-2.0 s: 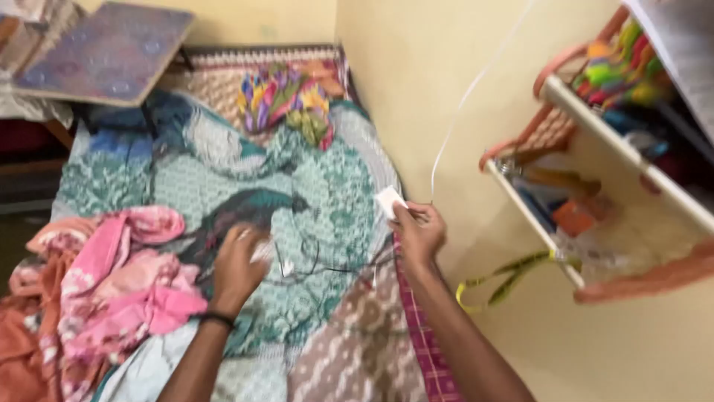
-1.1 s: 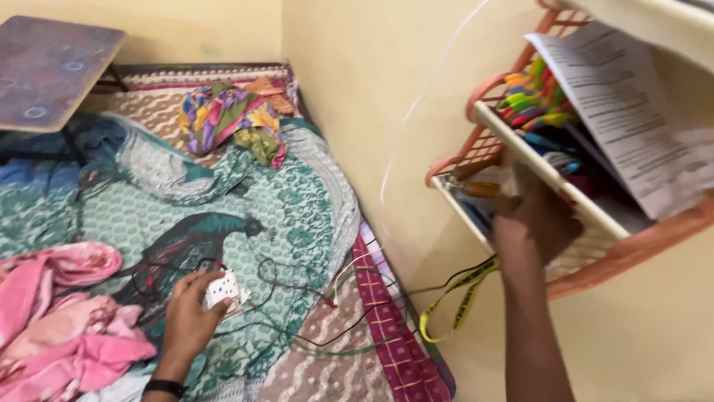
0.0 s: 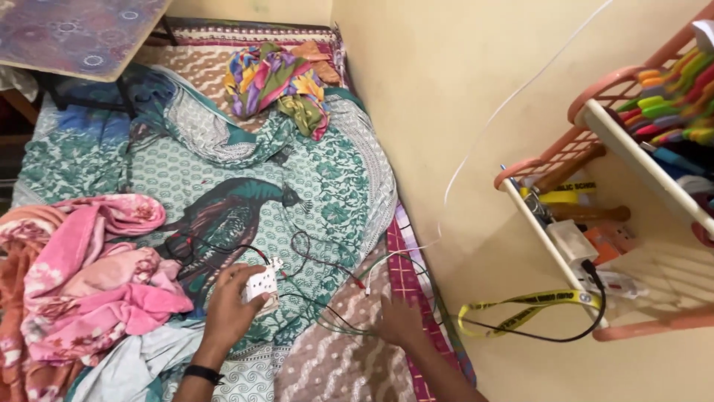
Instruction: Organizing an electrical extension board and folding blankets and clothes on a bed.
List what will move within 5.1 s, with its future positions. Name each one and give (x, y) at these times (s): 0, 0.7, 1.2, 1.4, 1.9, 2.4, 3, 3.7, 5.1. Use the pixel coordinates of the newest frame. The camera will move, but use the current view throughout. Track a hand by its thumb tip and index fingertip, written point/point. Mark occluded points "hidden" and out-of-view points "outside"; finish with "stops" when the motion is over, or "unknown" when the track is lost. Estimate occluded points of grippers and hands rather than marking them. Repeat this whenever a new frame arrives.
black charger cable: (491, 327) (395, 362) (421, 324) (401, 309) (461, 277) (397, 311) (445, 352) (595, 271) (608, 230)
white extension board with multicolored cord: (262, 286) (305, 289) (336, 279) (328, 249) (356, 249) (367, 264) (327, 274) (354, 266) (323, 275)
left hand: (267, 297)/(262, 270) (290, 318)/(319, 313) (325, 296)/(359, 260) (318, 266)/(332, 204) (353, 262)/(367, 224) (367, 294)/(369, 290) (336, 250)/(351, 242) (338, 261)/(343, 244) (302, 285)/(314, 246)
right hand: (369, 329)/(384, 291) (375, 280)/(372, 280) (379, 259)/(377, 252) (374, 275)/(375, 267) (358, 218)/(347, 207) (421, 222)/(407, 223) (350, 248)/(344, 244) (566, 275)/(527, 238) (348, 275)/(342, 232)

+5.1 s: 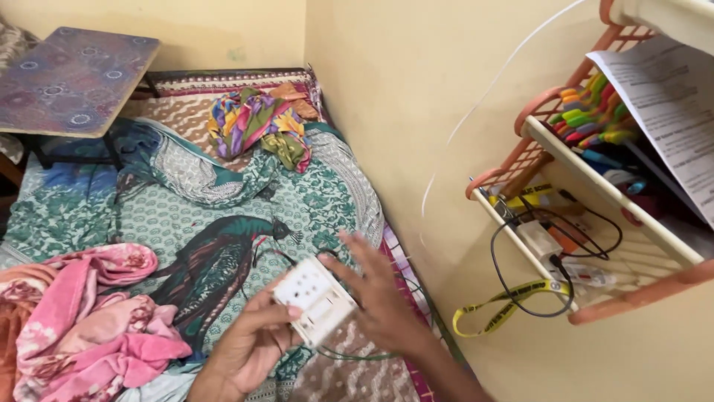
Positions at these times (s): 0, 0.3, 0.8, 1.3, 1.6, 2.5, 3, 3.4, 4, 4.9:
white extension board with multicolored cord: (314, 299) (300, 297) (228, 221) (284, 282) (197, 219) (197, 221) (185, 227) (253, 281) (157, 225) (225, 265)
left hand: (293, 310)/(303, 273) (287, 306)/(301, 279) (247, 240)/(213, 210) (270, 291)/(279, 257) (213, 225)/(190, 210) (194, 225)/(187, 198) (220, 226)/(163, 221) (253, 285)/(247, 249) (187, 225)/(128, 219) (203, 287)/(214, 233)
right hand: (336, 297)/(327, 255) (304, 284)/(307, 271) (281, 260)/(280, 270) (285, 249)/(288, 237) (251, 276)/(249, 282) (271, 236)/(260, 239) (236, 298)/(241, 288) (259, 235)/(261, 232) (235, 302)/(229, 304) (249, 247)/(246, 241)

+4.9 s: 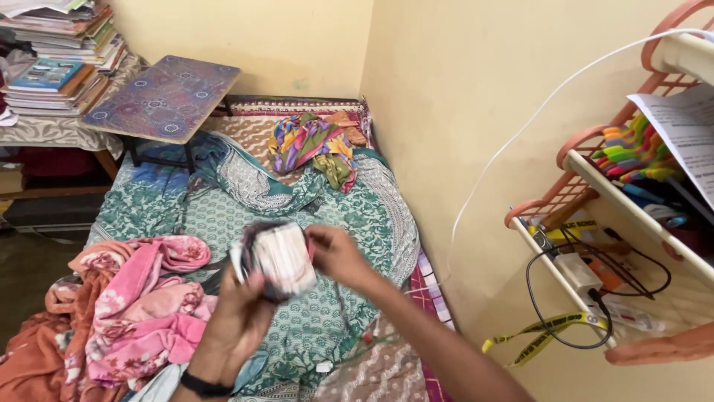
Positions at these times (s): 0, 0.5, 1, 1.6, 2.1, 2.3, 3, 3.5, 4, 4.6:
white extension board with multicolored cord: (274, 260) (252, 266) (206, 209) (243, 279) (210, 240) (252, 277) (224, 255) (269, 289) (227, 269) (323, 283)
left hand: (255, 275)/(267, 232) (268, 285)/(249, 245) (186, 218)/(192, 195) (221, 280)/(242, 246) (235, 248)/(192, 224) (258, 289)/(248, 253) (249, 261)/(210, 238) (227, 309)/(261, 274) (260, 277)/(201, 246) (295, 283)/(310, 262)
right hand: (294, 250)/(292, 244) (313, 257)/(315, 249) (275, 293)/(276, 297) (365, 161)/(358, 186) (282, 287)/(293, 288) (294, 232)/(301, 231) (278, 347)/(280, 343) (290, 263)/(284, 266) (316, 372)/(304, 354) (327, 250)/(322, 249)

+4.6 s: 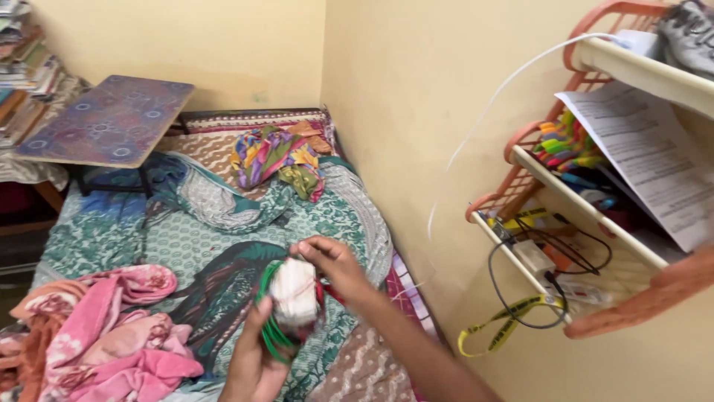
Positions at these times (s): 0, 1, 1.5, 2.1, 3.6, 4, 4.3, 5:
white extension board with multicolored cord: (293, 296) (503, 232) (597, 140) (671, 171) hidden hidden hidden (681, 182)
white charging cable: (459, 148) (459, 148) (459, 148) (459, 148) (459, 148) (422, 205) (431, 183) (417, 207)
left hand: (264, 301)/(279, 277) (422, 222)/(427, 217) (447, 240)/(450, 241) (507, 237)/(504, 217) (268, 351)/(271, 344) outside outside (381, 369)/(380, 363)
right hand: (294, 263)/(289, 262) (513, 256)/(543, 213) (565, 150)/(645, 109) (633, 165)/outside (329, 354)/(328, 342) (387, 291)/(399, 284) (375, 272)/(375, 276) outside

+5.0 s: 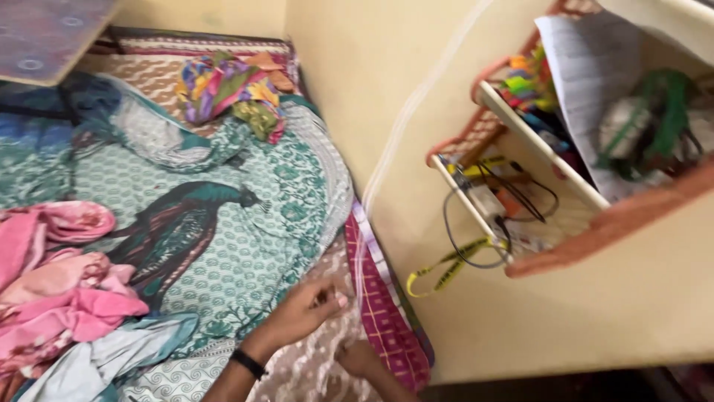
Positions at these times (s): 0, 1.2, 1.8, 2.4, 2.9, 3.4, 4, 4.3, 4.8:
white charging cable: (387, 151) (424, 144) (426, 124) (433, 143) (443, 131) (478, 134) hidden hidden hidden
left hand: (344, 302)/(343, 297) (346, 239)/(351, 215) (450, 138)/(463, 147) (452, 186)/(456, 172) (473, 182)/(464, 187) (265, 206)/(270, 200) outside outside outside
right hand: (335, 352)/(340, 352) (381, 211)/(382, 207) (481, 168)/(478, 135) (493, 194)/(508, 168) (467, 213)/(497, 178) (271, 241)/(272, 220) (19, 332)/(2, 333) (14, 378)/(2, 375) outside

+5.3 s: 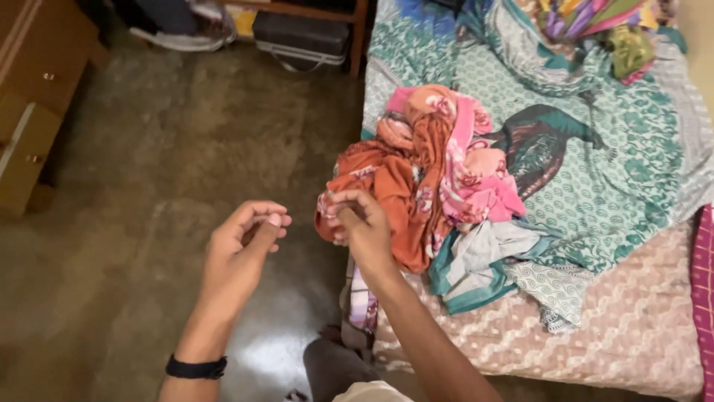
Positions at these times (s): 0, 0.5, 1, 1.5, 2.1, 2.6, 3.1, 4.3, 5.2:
pink and orange floral blanket: (422, 173) (422, 173) (422, 173) (420, 162) (435, 118) (460, 101) (448, 120) (543, 49) (534, 72)
left hand: (278, 218)/(285, 211) (287, 104)/(295, 108) (375, 70)/(378, 78) (410, 87)/(411, 92) (451, 105)/(486, 87) (492, 41)/(502, 55) (462, 70)/(466, 84) (523, 32)/(532, 20) (483, 57)/(493, 59)
right hand: (341, 208)/(335, 201) (357, 150)/(357, 142) (383, 118)/(386, 115) (427, 157)/(447, 160) (476, 87)/(481, 91) (449, 107)/(488, 102) unknown

